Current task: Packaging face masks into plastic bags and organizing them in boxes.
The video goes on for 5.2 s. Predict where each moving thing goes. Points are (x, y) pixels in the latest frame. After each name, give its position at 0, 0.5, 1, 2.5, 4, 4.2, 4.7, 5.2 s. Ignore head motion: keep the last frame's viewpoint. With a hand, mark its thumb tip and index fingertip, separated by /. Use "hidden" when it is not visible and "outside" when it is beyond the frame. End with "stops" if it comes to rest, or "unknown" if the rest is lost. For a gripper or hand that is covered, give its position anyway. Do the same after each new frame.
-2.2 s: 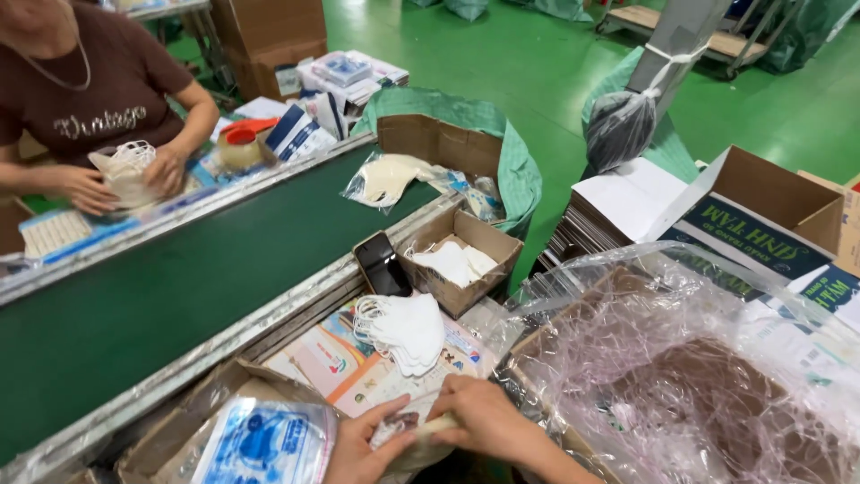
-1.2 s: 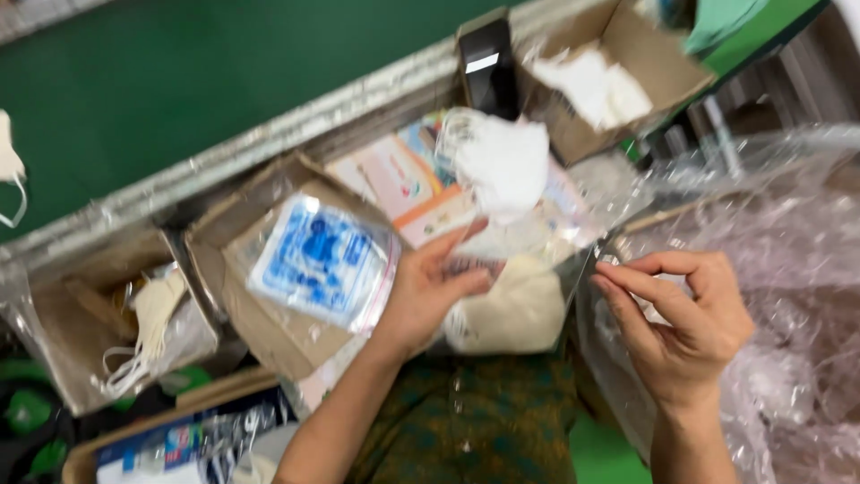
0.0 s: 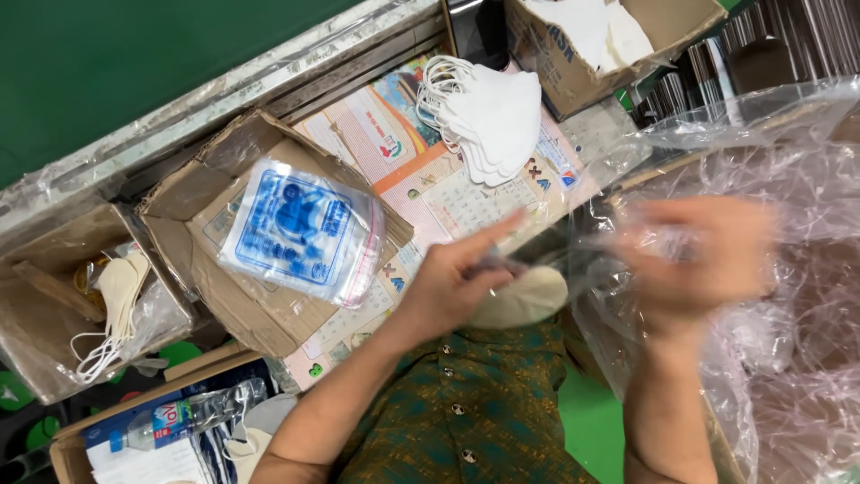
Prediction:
clear bag of cream masks: (517, 296) (500, 246) (496, 290) outside stops
stack of cream masks: hidden hidden hidden outside (465, 257) (480, 269) (501, 227) (488, 234)
left hand: (507, 274)/(518, 209) (481, 229)/(476, 173) (454, 251)/(478, 223) (156, 31)/outside (466, 277)/(426, 220) (475, 278)/(456, 225) (383, 223)/(374, 211) (329, 203)/(326, 201)
right hand: (661, 210)/(676, 211) (730, 271)/(760, 230) (558, 257)/(538, 230) (453, 163)/(448, 133) (480, 259)/(476, 225) (477, 264)/(470, 229) (481, 254)/(486, 227) (474, 262)/(484, 225)

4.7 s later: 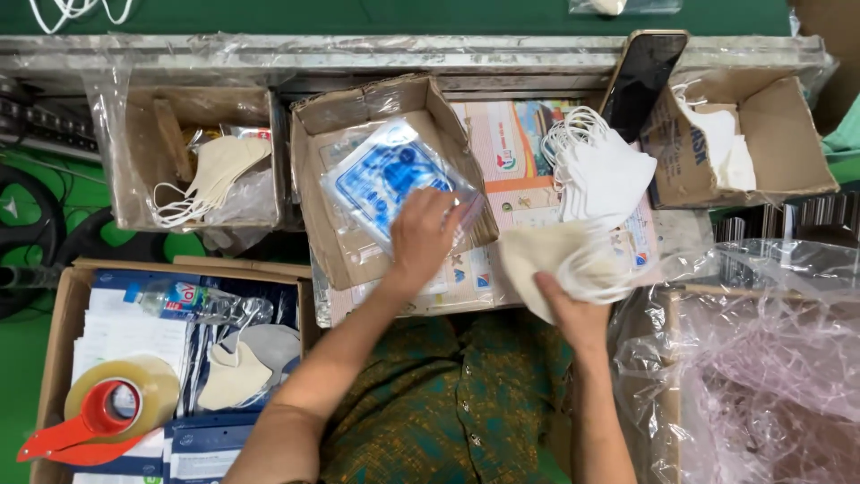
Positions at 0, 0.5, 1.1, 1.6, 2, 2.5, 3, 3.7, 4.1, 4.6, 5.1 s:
stack of cream masks: (562, 266) (551, 265) (510, 260) (555, 251) (549, 275) (541, 301) (540, 320) (556, 322) (543, 343) (524, 291) outside
clear plastic bag: (400, 188) (408, 184) (499, 254) (537, 231) (547, 270) (544, 290) (545, 310) (560, 313) (546, 333) (527, 284) outside
left hand: (463, 216)/(459, 203) (432, 178)/(430, 174) (516, 252)/(519, 198) (545, 277)/(554, 194) (567, 291)/(583, 263) (558, 279)/(580, 229) (561, 305)/(592, 252) (579, 300)/(600, 245) (528, 280)/(557, 270) (531, 234)/(529, 207) (412, 133)/(376, 77)
right hand: (534, 282)/(547, 261) (532, 284)/(551, 256) (539, 251)/(554, 230) (573, 293)/(612, 274) (564, 294)/(576, 286) (625, 281)/(634, 269) (656, 272)/(667, 272) (668, 354)/(689, 299) (631, 335)/(620, 306) (602, 267)/(641, 292) (774, 52)/(786, 39)

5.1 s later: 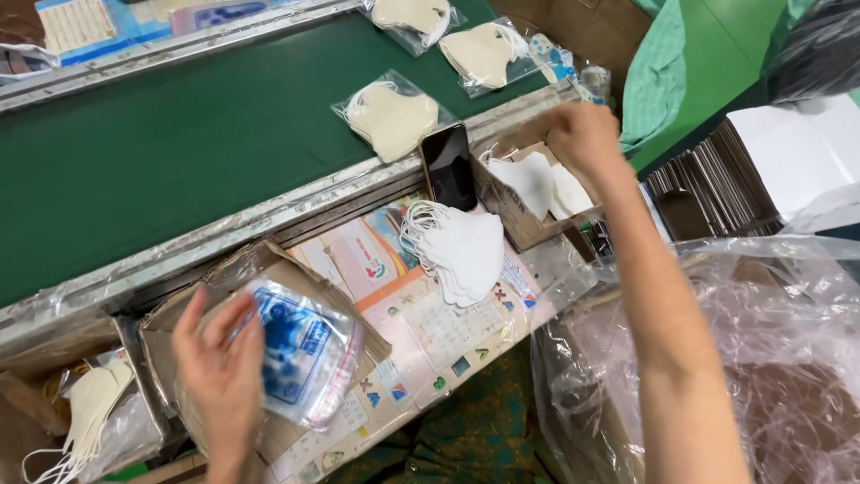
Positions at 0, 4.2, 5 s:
stack of cream masks: hidden (199, 411) (343, 389)
left hand: (255, 328)/(203, 292) (188, 442)/(137, 400) (325, 409)/(332, 383)

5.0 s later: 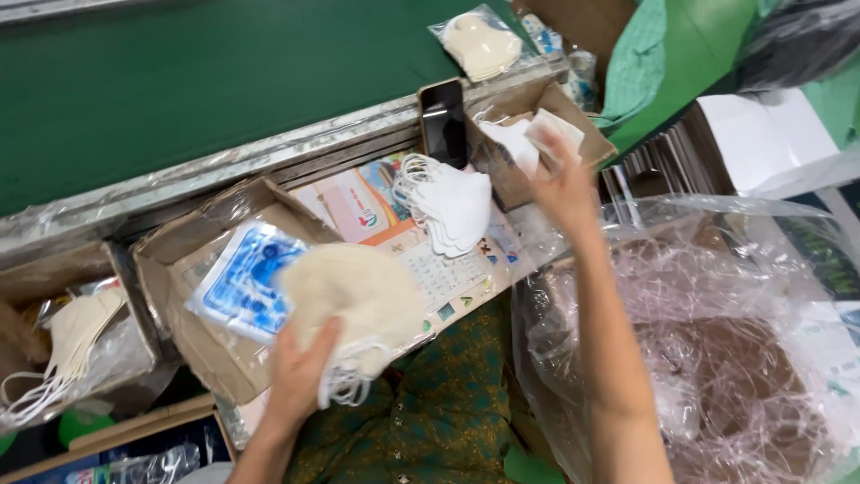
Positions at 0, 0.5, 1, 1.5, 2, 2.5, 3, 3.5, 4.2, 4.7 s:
stack of cream masks: (352, 309) (604, 355) (420, 268) (431, 318) (432, 302) (418, 299) (436, 261) (456, 269) (480, 283) (456, 294)
clear plastic bag: hidden hidden hidden hidden hidden (282, 266) (369, 252) (418, 260) (449, 273) (453, 291)
left hand: (336, 324)/(341, 305) (330, 299)/(351, 268) (413, 311)/(405, 286) (422, 327)/(412, 311) (372, 286)/(369, 267) (321, 264)/(320, 261) (348, 258)/(345, 252) (381, 261)/(376, 245) (448, 305)/(432, 241) (463, 317)/(464, 289)
right hand: (524, 167)/(536, 128) (495, 280)/(494, 255) (451, 285)/(494, 229) (435, 314)/(426, 283) (429, 322)/(432, 296) (411, 320)/(420, 282) (426, 283)/(435, 259) (453, 284)/(456, 266) (494, 310)/(507, 302) (473, 322)/(479, 307)

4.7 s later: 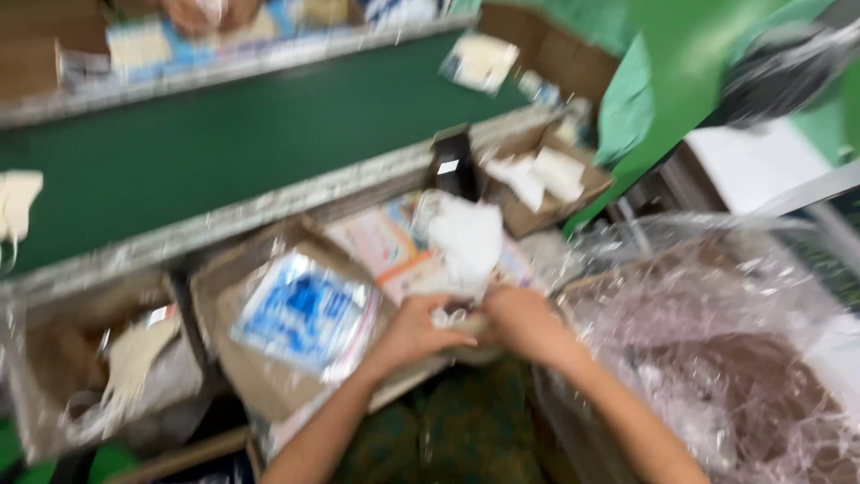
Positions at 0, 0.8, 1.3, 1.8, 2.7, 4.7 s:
stack of cream masks: (464, 320) (471, 328) (477, 325) (455, 293) (461, 324) (413, 184)
clear plastic bag: (461, 317) (473, 330) (477, 329) (454, 298) (480, 347) (452, 164)
left hand: (471, 341)/(471, 314) (468, 330)/(477, 288) (469, 337)/(476, 276) (444, 304)/(424, 249) (417, 317)/(432, 319) (408, 333)/(411, 302)
right hand: (482, 347)/(487, 332) (487, 312)/(491, 300) (493, 277)/(496, 270) unknown

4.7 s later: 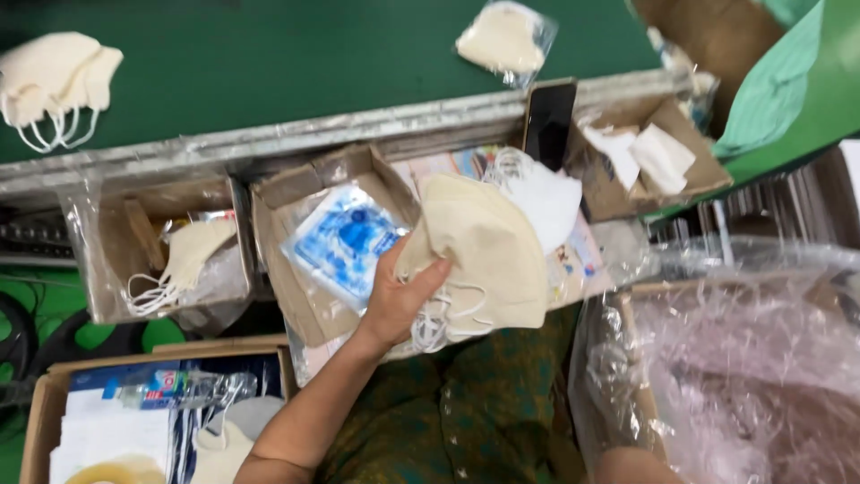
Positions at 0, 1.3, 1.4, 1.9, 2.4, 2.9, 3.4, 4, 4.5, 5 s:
stack of cream masks: (477, 255) (497, 319) (493, 327) (495, 339) (523, 302) (484, 307) (476, 286) (463, 315) (515, 307) (500, 306)
clear plastic bag: hidden hidden hidden hidden (365, 265) (372, 268) (374, 278) (453, 308) (479, 293) (498, 303)
left hand: (442, 267)/(450, 239) (490, 327)/(479, 289) (489, 332)/(478, 293) (481, 349)/(497, 335) (395, 263)/(391, 259) (403, 264)/(402, 260) (416, 273)/(413, 267) (454, 312)/(452, 268) (465, 328)/(464, 244) (514, 325)/(525, 293)
right hand: outside/(607, 292) (500, 327)/(502, 297) (499, 328)/(499, 298) (487, 349)/(493, 292) (508, 327)/(519, 304) (471, 324)/(480, 297) (459, 308)/(468, 287) (473, 308)/(485, 285) (522, 331)/(519, 304) (516, 325)/(523, 321)

